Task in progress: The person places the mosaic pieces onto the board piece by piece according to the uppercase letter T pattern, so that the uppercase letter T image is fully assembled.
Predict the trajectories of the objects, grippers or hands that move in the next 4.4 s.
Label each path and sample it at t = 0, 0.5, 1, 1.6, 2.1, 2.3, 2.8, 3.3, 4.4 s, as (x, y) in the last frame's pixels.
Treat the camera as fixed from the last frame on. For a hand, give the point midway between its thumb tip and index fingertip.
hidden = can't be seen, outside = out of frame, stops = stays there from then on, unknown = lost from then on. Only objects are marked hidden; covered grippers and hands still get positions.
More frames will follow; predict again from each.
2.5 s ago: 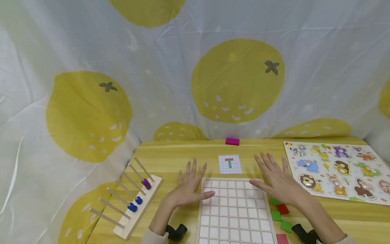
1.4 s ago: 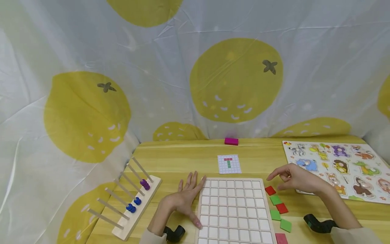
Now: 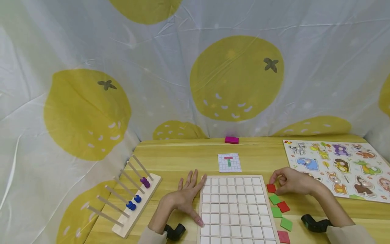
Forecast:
red square mosaic tile: (271, 188) (265, 175) (246, 183) (241, 189) stops
right hand: (269, 190) (263, 178) (243, 186) (238, 191) (237, 192) (237, 192) (237, 191) (262, 180) (283, 226)

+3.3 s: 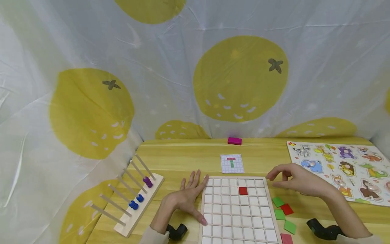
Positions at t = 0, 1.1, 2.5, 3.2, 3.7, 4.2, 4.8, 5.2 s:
green square mosaic tile: (290, 227) (290, 227) (283, 213) (261, 193) (237, 185) (236, 189) (234, 184) (233, 182)
right hand: (265, 182) (286, 229) (283, 214) (257, 194) (233, 188) (232, 192) (231, 187) (229, 185)

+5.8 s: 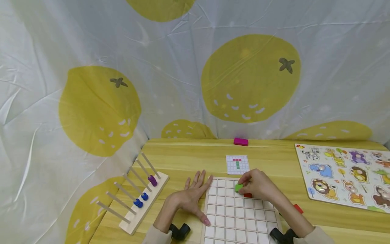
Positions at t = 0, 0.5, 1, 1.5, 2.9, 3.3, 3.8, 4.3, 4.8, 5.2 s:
green square mosaic tile: (239, 188) (255, 187) (283, 191) stops
red square mosaic tile: (298, 209) (298, 209) (298, 209) (297, 210) (265, 194) (243, 189) (244, 190) (241, 189) stops
right hand: (235, 191) (250, 189) (278, 192) (292, 204) (260, 196) (239, 192) stops

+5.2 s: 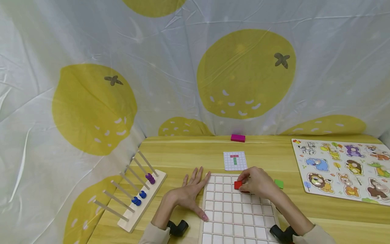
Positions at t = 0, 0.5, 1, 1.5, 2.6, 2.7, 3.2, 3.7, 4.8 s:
right hand: (235, 188) (234, 190) (234, 191) (233, 191) (282, 220) (285, 229) (286, 237) (288, 231) (290, 233)

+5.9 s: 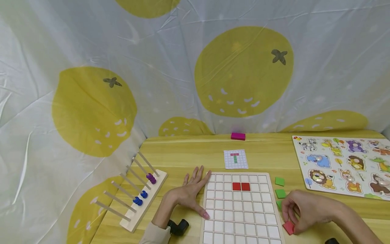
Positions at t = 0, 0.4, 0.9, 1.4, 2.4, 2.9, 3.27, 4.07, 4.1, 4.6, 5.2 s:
red square mosaic tile: (289, 227) (287, 224) (279, 218) (249, 196) (227, 179) (228, 186) stops
right hand: (289, 230) (288, 227) (280, 219) (248, 198) (224, 183) (224, 188) (224, 189) (249, 181) (253, 181) (269, 178) (271, 180)

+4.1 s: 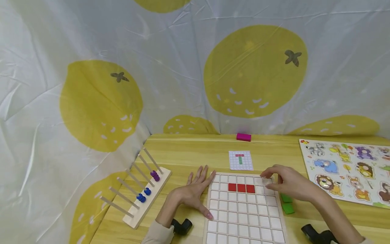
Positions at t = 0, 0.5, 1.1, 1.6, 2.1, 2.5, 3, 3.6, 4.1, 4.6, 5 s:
green square mosaic tile: (285, 185) (285, 185) (284, 185) (284, 186) (283, 187) (282, 187) (282, 185) (268, 193) (263, 202) (261, 202) (264, 200)
right hand: (258, 183) (275, 181) (276, 183) (278, 187) (279, 189) (280, 189) (279, 189) (265, 196) (262, 204) (260, 205) (262, 203)

